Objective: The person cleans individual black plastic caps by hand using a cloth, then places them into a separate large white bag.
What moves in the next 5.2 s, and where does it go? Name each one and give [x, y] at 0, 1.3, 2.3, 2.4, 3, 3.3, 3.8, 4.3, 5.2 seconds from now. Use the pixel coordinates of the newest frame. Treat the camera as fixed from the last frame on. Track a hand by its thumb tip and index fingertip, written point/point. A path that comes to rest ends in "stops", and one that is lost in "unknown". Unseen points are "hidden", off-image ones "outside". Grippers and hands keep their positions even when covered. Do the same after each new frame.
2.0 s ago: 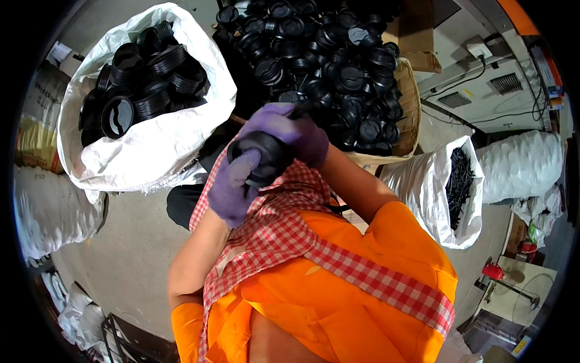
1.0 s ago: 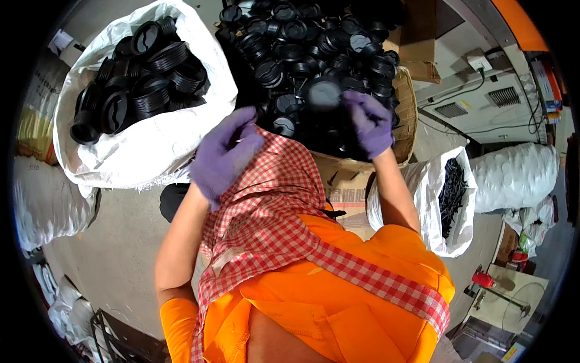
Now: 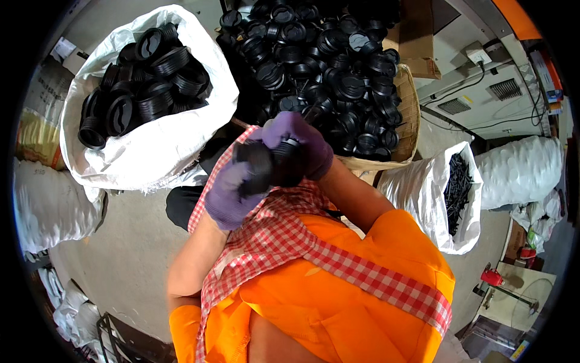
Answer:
large white woven bag: [149, 102] [149, 102] [149, 102] [149, 102] [149, 102] [149, 102] [142, 107] [127, 118] [145, 108]
bunch of black plastic caps: [269, 166] [86, 106] hidden hidden hidden hidden hidden hidden hidden
bunch of black plastic caps: hidden [296, 117] [275, 143] [270, 144] [90, 81] [82, 86] [82, 86] hidden hidden
bundle of thin black plastic stems: [310, 118] [351, 121] [300, 118] [306, 105] [456, 169] hidden hidden hidden hidden
left hand: [264, 175]/[271, 138] [278, 135]/[274, 103] [281, 166]/[295, 144] [283, 166]/[299, 148] [95, 94]/[91, 64] [89, 92]/[72, 68] [93, 156]/[94, 151] [61, 187]/[62, 173] [157, 211]/[138, 202]
right hand: [283, 124]/[272, 140] [330, 121]/[332, 110] [297, 100]/[291, 89] [303, 96]/[298, 81] [460, 168]/[466, 174] [487, 134]/[489, 139] [225, 72]/[228, 31] [108, 121]/[113, 99] [343, 97]/[362, 75]

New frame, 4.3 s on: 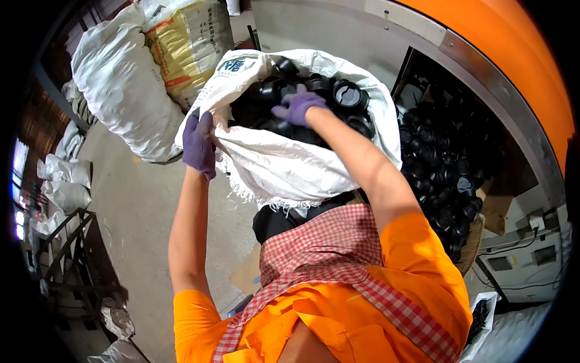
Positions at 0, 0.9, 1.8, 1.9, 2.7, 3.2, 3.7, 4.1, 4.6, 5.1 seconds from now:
large white woven bag: [295, 127] [341, 144] [334, 137] [343, 140] [352, 149] stops
bunch of black plastic caps: hidden hidden hidden hidden [352, 237] [346, 236] [355, 231] [312, 112] stops
bunch of black plastic caps: hidden hidden hidden hidden hidden hidden hidden [399, 229] [397, 225] [369, 229]
bundle of thin black plastic stems: hidden hidden hidden hidden hidden [387, 230] hidden hidden hidden [394, 246]
left hand: [205, 114]/[211, 105] [295, 216]/[295, 199] [330, 181]/[319, 180] [338, 187]/[330, 183] [352, 235]/[361, 220] [351, 234]/[358, 224] [357, 242]/[371, 225] [356, 156]/[366, 117] [376, 244]/[381, 220] [356, 236]/[363, 227]
right hand: [275, 113]/[285, 101] [432, 221]/[453, 211] [436, 223]/[441, 205] [442, 219]/[447, 206] [379, 240]/[380, 228] [367, 248]/[370, 255] [375, 213]/[374, 203] [396, 239]/[398, 236] [397, 230]/[399, 226] [386, 237]/[388, 224]

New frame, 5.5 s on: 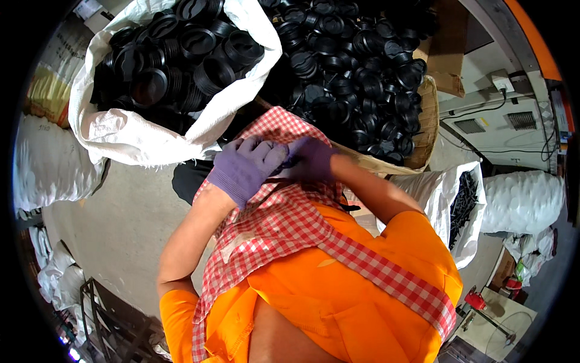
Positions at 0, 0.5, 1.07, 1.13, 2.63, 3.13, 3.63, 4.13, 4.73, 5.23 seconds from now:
bunch of black plastic caps: [281, 162] [277, 150] [122, 52] [122, 52] [122, 52] hidden hidden hidden hidden hidden
bunch of black plastic caps: hidden hidden [304, 104] [307, 109] [273, 149] [192, 68] stops
bunch of black plastic caps: hidden hidden hidden hidden hidden [320, 91] [271, 134] [251, 154] [270, 150] [148, 65]
bundle of thin black plastic stems: [292, 162] [297, 117] hidden hidden hidden hidden [309, 136] [301, 144] [315, 100] [305, 117]
left hand: [269, 165]/[280, 144] [267, 160]/[279, 126] [254, 139]/[252, 106] [261, 152]/[262, 123] [271, 150]/[274, 115] [191, 80]/[169, 22] [268, 128]/[269, 114] [251, 150]/[261, 123] [248, 155]/[271, 119] [265, 149]/[248, 96]
right hand: [287, 171]/[285, 163] [290, 106]/[283, 93] [291, 100]/[296, 98] [300, 94]/[303, 93] [284, 113]/[280, 107] [327, 89]/[330, 82] [308, 129]/[304, 114] [291, 169]/[289, 168] [310, 98]/[305, 88] [320, 88]/[321, 87]

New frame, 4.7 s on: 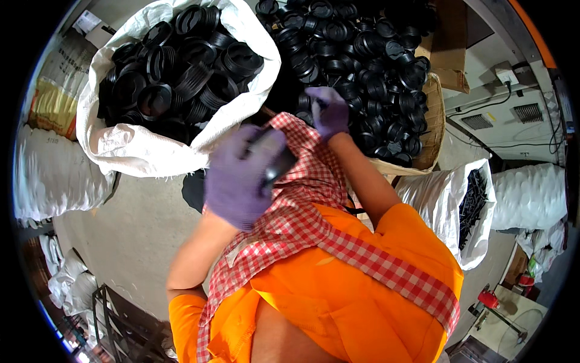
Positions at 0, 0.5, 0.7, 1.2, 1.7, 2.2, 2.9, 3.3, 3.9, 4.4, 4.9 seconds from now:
bunch of black plastic caps: [275, 158] [150, 81] [150, 81] [150, 81] [150, 81] hidden hidden hidden hidden hidden hidden
bunch of black plastic caps: hidden [316, 99] [296, 116] [278, 167] [271, 155] [145, 71] [147, 104] stops
bunch of black plastic caps: hidden hidden hidden hidden hidden hidden hidden [349, 111] [277, 151] [285, 181] [277, 178]
bundle of thin black plastic stems: [318, 105] [309, 124] [305, 132] [295, 153] [313, 114] hidden hidden hidden [319, 157] [308, 164] [299, 170]
left hand: [251, 165]/[271, 129] [267, 159]/[248, 107] [290, 146]/[270, 114] [271, 172]/[276, 145] [277, 164]/[279, 128] [152, 69]/[122, 37] [290, 163]/[295, 137] [299, 160]/[298, 136] [277, 175]/[288, 160] [279, 179]/[280, 171] [268, 180]/[271, 165]
right hand: [313, 103]/[308, 94] [324, 92]/[325, 92] [323, 114]/[318, 104] [292, 168]/[292, 162] [281, 126]/[269, 131] [363, 117]/[362, 117] [342, 123]/[344, 119] [355, 100]/[356, 95] [298, 163]/[282, 143] [303, 184]/[296, 168] [298, 192]/[297, 182]

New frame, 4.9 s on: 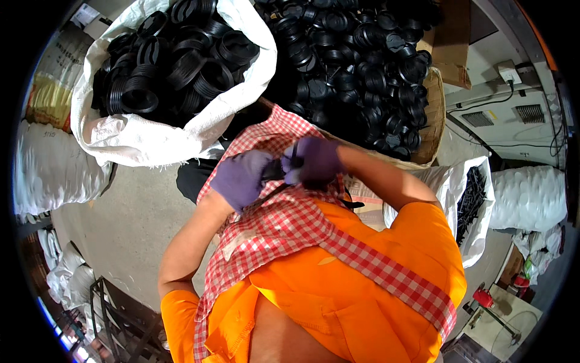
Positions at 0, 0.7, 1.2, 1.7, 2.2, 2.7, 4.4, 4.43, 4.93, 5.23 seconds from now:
bunch of black plastic caps: [272, 169] [283, 148] [216, 87] [143, 25] [143, 25] [143, 25] hidden hidden hidden hidden
bunch of black plastic caps: hidden hidden [333, 111] [288, 103] [275, 158] [273, 151] hidden hidden hidden hidden
bunch of black plastic caps: hidden hidden hidden hidden hidden hidden [279, 137] [276, 141] [266, 150] [209, 141]
bundle of thin black plastic stems: [295, 161] [301, 120] [308, 128] [314, 135] [291, 152] [309, 107] [317, 137] [317, 136] [289, 150] [318, 142]
left hand: [262, 171]/[265, 155] [275, 160]/[288, 129] [177, 70]/[152, 26] [285, 129]/[277, 107] [265, 166]/[278, 143] [276, 157]/[279, 121] [269, 143]/[282, 131] [267, 145]/[280, 133] [256, 153]/[259, 136] [216, 151]/[230, 142]
right hand: [293, 182]/[292, 173] [291, 106]/[287, 101] [332, 107]/[338, 108] [307, 136]/[301, 124] [298, 169]/[294, 157] [280, 116]/[274, 116] [305, 136]/[298, 114] [305, 139]/[295, 118] [292, 158]/[285, 147] [310, 166]/[302, 164]

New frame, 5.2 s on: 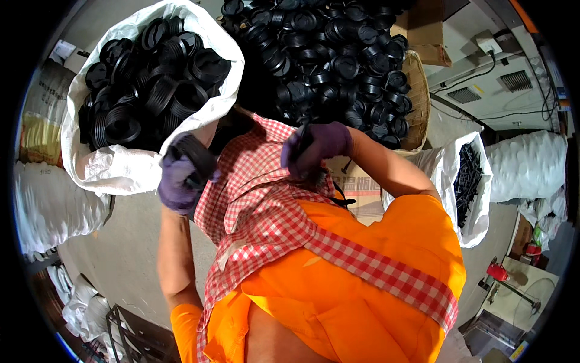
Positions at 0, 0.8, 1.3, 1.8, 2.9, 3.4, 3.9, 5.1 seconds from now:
bunch of black plastic caps: [194, 159] [137, 76] [81, 107] [78, 117] stops
bunch of black plastic caps: hidden hidden hidden hidden [260, 153] [252, 165] [248, 142] hidden
bundle of thin black plastic stems: [299, 145] [387, 92] [468, 163] hidden hidden hidden hidden hidden
left hand: [200, 169]/[213, 158] [129, 92]/[120, 69] [80, 94]/[71, 90] [236, 171]/[233, 139] [245, 148]/[248, 131] [245, 169]/[251, 145] [236, 154]/[246, 120] [255, 144]/[258, 132]
right hand: [293, 170]/[286, 169] [377, 83]/[380, 81] [468, 162]/[484, 169] [330, 88]/[323, 71] [273, 148]/[266, 137] [276, 172]/[289, 171] [290, 98]/[280, 90] [286, 142]/[275, 134]

